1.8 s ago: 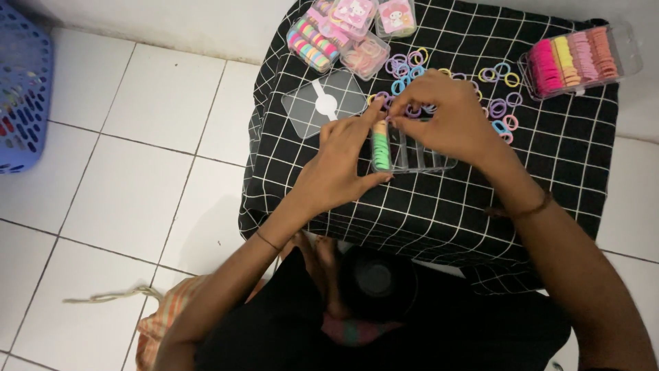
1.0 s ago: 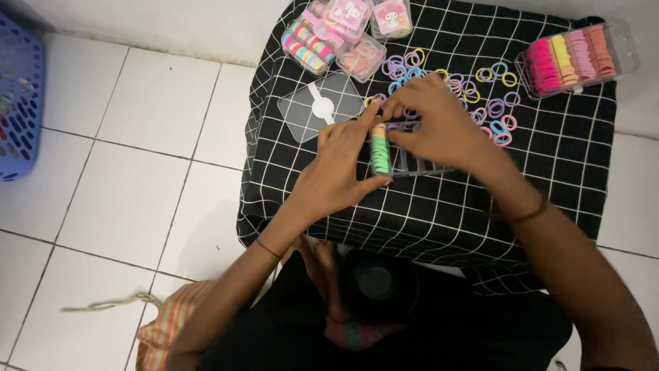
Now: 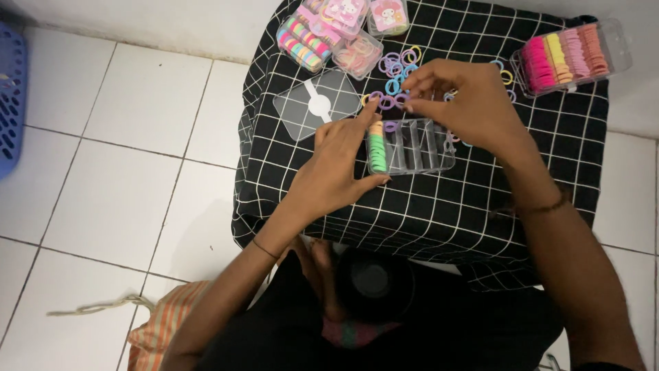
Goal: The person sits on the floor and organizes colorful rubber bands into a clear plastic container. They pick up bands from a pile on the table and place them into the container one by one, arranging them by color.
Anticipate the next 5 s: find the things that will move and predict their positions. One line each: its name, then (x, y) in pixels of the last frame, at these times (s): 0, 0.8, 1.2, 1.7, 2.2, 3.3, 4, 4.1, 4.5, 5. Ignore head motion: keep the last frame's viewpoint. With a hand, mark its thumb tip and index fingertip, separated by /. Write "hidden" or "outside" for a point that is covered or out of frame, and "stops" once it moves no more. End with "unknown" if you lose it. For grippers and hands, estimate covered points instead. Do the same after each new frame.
purple rubber band: (403, 100) (388, 127) (392, 124) (391, 130) stops
purple rubber band: (386, 103) (386, 103) (386, 103) (386, 103) (401, 90) (386, 128) (387, 131) (389, 130) (390, 143) (390, 143)
left hand: (388, 183)/(374, 102) (390, 183)/(373, 101) (389, 183)/(371, 101) (389, 183)/(371, 101) (388, 182)/(371, 100) (389, 183)/(372, 101) (389, 183)/(371, 100) (389, 183)/(371, 100) (389, 184)/(374, 102) (387, 182)/(378, 119)
right hand: (406, 106)/(404, 89) (387, 130)/(386, 127) (389, 129)/(390, 120) (393, 101)/(395, 95) (403, 88)/(405, 83) (387, 133)/(384, 126) (390, 133)/(393, 131) (391, 136)/(392, 128) (385, 99)/(381, 91) (373, 102)/(372, 97)

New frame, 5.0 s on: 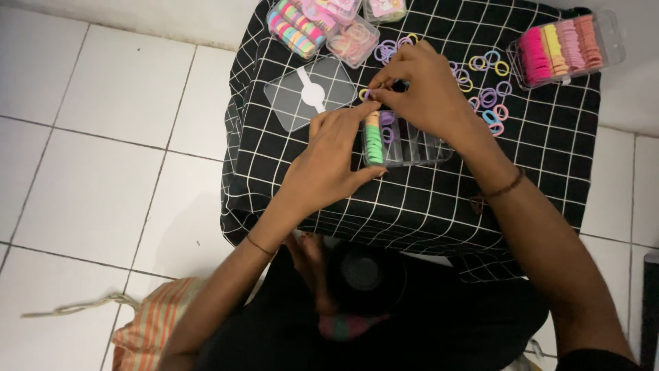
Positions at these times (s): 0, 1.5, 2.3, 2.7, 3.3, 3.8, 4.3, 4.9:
purple rubber band: (387, 135) (396, 168) (351, 142) (345, 139) (343, 137) (347, 142) (346, 137) (383, 121)
purple rubber band: (370, 96) (410, 82) (408, 87) (383, 123) stops
left hand: (384, 175)/(375, 109) (389, 171)/(388, 168) (359, 144)/(347, 144) (354, 142)/(339, 138) (351, 140)/(336, 139) (357, 144)/(342, 139) (355, 141)/(342, 137) (365, 154)/(358, 117)
right hand: (368, 92)/(368, 86) (415, 80)/(413, 82) (410, 80)/(408, 79) (388, 128)/(385, 121) (383, 130)/(389, 121) (382, 129)/(388, 125) (392, 117)/(394, 114) (387, 110)/(384, 111)

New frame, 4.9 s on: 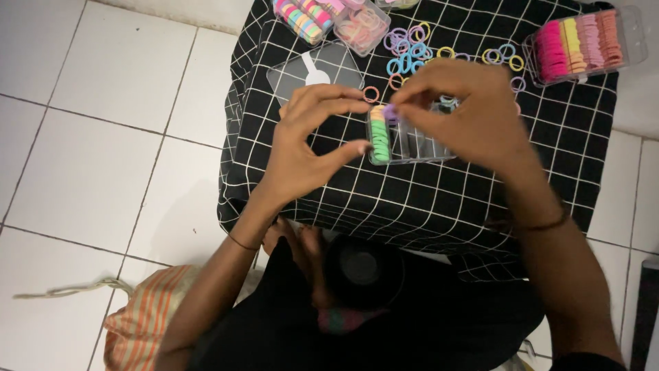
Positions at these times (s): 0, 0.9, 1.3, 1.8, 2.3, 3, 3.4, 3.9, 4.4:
purple rubber band: (499, 93) (499, 93) (499, 93) (499, 93) (497, 94) (415, 111) (376, 126) (371, 132) (366, 139)
left hand: (371, 147)/(365, 107) (382, 180)/(380, 99) (384, 180)/(381, 99) (379, 171)/(377, 98) stops
right hand: (396, 102)/(392, 102) (392, 124)/(392, 117) (390, 124)/(395, 119) (394, 135)/(396, 117) (504, 99)/(505, 81) (427, 112)/(429, 102) (391, 125)/(393, 122) (395, 123)/(395, 121) (499, 48)/(490, 46)

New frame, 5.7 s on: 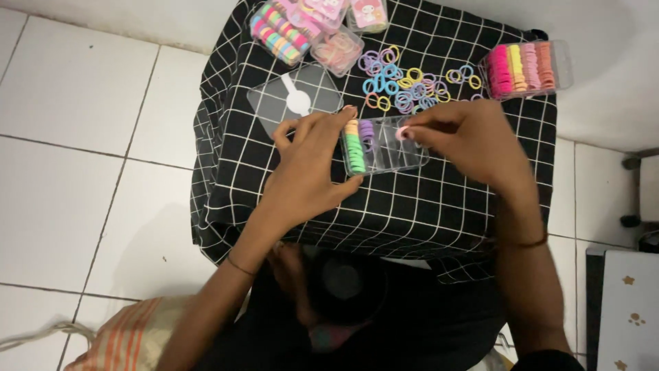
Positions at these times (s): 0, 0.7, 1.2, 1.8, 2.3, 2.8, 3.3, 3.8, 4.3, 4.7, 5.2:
light pink rubber band: (402, 133) (395, 138) (390, 141) hidden hidden hidden hidden hidden hidden (375, 142) (369, 148)
right hand: (409, 134)/(404, 123) (381, 160)/(371, 145) (390, 147)/(385, 128) (376, 159)/(375, 152) (373, 162)/(382, 160) (377, 138)/(383, 135) (372, 136)/(375, 138) (372, 139)/(375, 134) (377, 150)/(374, 130) (383, 150)/(376, 140) (371, 149)/(368, 147)

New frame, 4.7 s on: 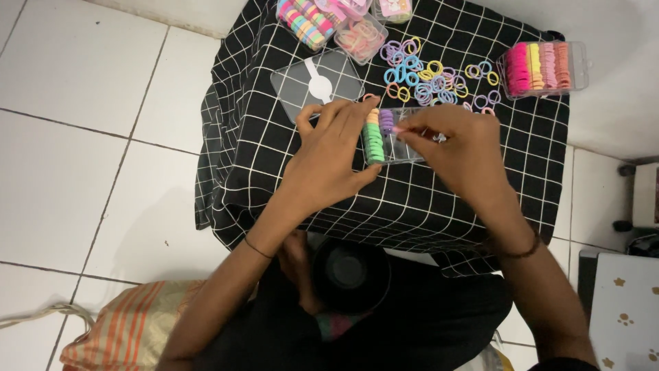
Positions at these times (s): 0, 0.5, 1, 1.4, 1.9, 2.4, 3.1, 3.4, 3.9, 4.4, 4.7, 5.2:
light pink rubber band: (488, 111) (488, 111) (488, 111) (488, 111) (485, 115) (430, 126) (398, 130) (386, 132) (391, 145) (391, 149) stops
right hand: (404, 139)/(399, 128) (390, 139)/(389, 135) (390, 126)/(397, 129) (389, 148)/(397, 137) (480, 117)/(485, 116) (426, 127)/(434, 120) (389, 126)/(396, 136) (389, 136)/(398, 134) (396, 152)/(402, 142) (391, 155)/(397, 157) (400, 171)/(394, 167) (389, 171)/(397, 157)

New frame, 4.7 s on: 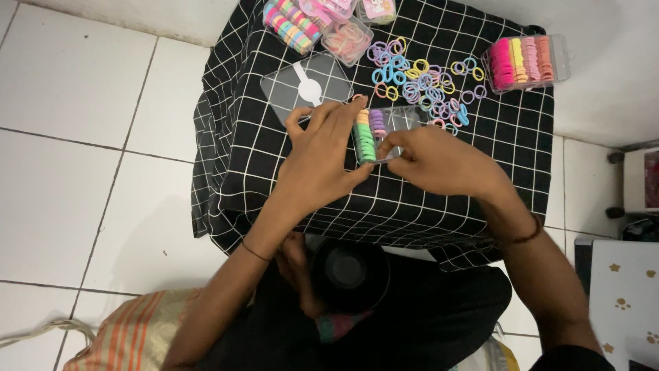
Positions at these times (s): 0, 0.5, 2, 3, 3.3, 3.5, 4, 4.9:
light pink rubber band: (382, 149) (382, 152) (391, 159) (409, 144) (379, 141) hidden hidden (382, 137)
right hand: (392, 169)/(386, 165) (381, 169)/(388, 155) (386, 171)/(393, 159) (406, 150)/(415, 141) (382, 142)/(385, 136) (382, 137)/(386, 134) (384, 141)/(390, 137) (402, 163)/(381, 135)

